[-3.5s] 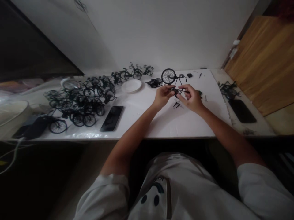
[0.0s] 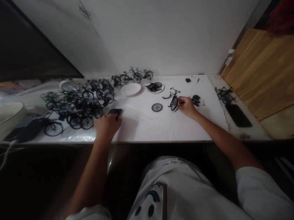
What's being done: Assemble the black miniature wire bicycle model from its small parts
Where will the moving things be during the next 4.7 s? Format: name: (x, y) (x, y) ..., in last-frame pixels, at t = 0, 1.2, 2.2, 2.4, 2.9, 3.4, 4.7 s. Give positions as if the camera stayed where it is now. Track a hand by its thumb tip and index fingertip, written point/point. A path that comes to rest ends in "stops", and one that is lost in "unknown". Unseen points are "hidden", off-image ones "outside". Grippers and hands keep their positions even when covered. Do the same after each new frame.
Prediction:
partly assembled black miniature bicycle: (175, 100) (174, 96) (176, 88) (170, 87) (168, 87) stops
small black screwdriver: hidden (183, 99) (184, 93) (183, 92) (184, 92) (183, 92) (183, 96)
left hand: (119, 117)/(117, 119) (168, 117)/(167, 104) (178, 96)/(176, 94) (175, 95)/(174, 93) (173, 93)/(170, 91) stops
right hand: (175, 105)/(177, 105) (173, 100)/(175, 100) (175, 91)/(177, 92) (178, 92)/(180, 91) (179, 92)/(180, 92) (179, 92)/(179, 94) (177, 94)/(179, 97)

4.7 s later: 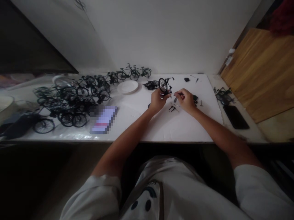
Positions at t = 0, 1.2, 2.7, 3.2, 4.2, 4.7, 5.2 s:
partly assembled black miniature bicycle: (165, 88) (170, 88) (174, 88) (174, 88) (171, 88) (178, 89) (172, 92)
left hand: (170, 94)/(167, 92) (175, 95)/(172, 93) (178, 99)/(174, 95) (178, 100)/(174, 97) (175, 96)/(172, 98) (173, 99)/(171, 91) (174, 99)/(173, 95)
right hand: (174, 93)/(176, 96) (176, 90)/(177, 99) (178, 88)/(176, 96) (177, 88)/(175, 96) (176, 86)/(178, 93) (177, 89)/(180, 91) (173, 96)/(175, 97)

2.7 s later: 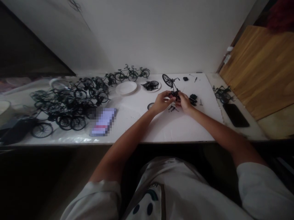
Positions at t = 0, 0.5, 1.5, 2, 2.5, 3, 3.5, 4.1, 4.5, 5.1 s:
partly assembled black miniature bicycle: (173, 87) (173, 88) (170, 88) (177, 88) (171, 91) (168, 90) (171, 90) (172, 91) stops
left hand: (177, 98)/(173, 95) (178, 100)/(173, 97) (174, 96)/(171, 98) (172, 99)/(170, 91) (174, 99)/(172, 95) (172, 97)/(168, 93) (172, 95)/(170, 93) (174, 96)/(171, 94) (176, 97)/(172, 95) (175, 98)/(172, 96)
right hand: (177, 87)/(175, 96) (176, 88)/(174, 96) (175, 86)/(177, 92) (176, 88)/(179, 91) (172, 95)/(174, 96) (176, 92)/(178, 94) (176, 90)/(177, 93) (175, 89)/(178, 96) (178, 88)/(182, 98) (176, 90)/(182, 99)

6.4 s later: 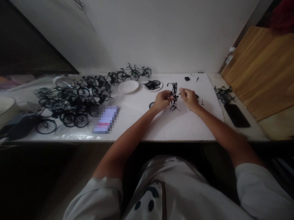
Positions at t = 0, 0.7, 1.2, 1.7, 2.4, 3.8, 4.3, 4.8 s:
right hand: (180, 88)/(184, 98) (180, 88)/(184, 96) (177, 91)/(180, 91) (181, 88)/(181, 96) (177, 91)/(179, 92) (181, 97)/(178, 94) (177, 101)/(175, 102) (177, 101)/(176, 101)

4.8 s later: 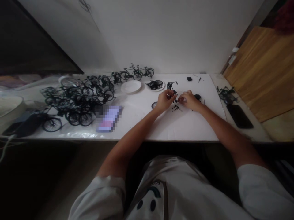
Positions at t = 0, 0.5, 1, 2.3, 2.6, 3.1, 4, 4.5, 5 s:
partly assembled black miniature bicycle: (172, 91) (169, 91) (170, 92) (170, 92) (170, 91) (162, 85) (158, 85) stops
left hand: (175, 96)/(173, 94) (174, 96)/(172, 94) (175, 96)/(173, 95) (175, 96)/(172, 95) (175, 94)/(172, 94) (170, 86)/(165, 88) (163, 85)/(159, 87) (163, 84)/(159, 86) (166, 86)/(161, 88)
right hand: (179, 101)/(178, 101) (179, 96)/(179, 95) (175, 96)/(176, 95) (176, 94)/(177, 95) (176, 94)/(177, 94) (183, 89)/(181, 90) (175, 100)/(174, 92) (168, 107)/(167, 95) (174, 101)/(170, 101)

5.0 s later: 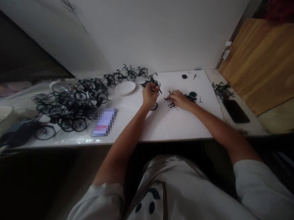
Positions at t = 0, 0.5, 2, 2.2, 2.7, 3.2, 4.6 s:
partly assembled black miniature bicycle: (154, 84) (155, 84) (157, 85) (157, 86) (159, 87) (161, 89) (162, 88)
curved black miniature fender: (167, 98) (171, 88) (168, 91) stops
left hand: (160, 85)/(155, 88) (162, 86)/(157, 88) (162, 86)/(159, 89) (163, 86)/(160, 90) (165, 87)/(161, 91) (166, 89)/(163, 91) (167, 89)/(163, 92)
right hand: (170, 100)/(166, 100) (173, 93)/(170, 94) (171, 94)/(170, 91) stops

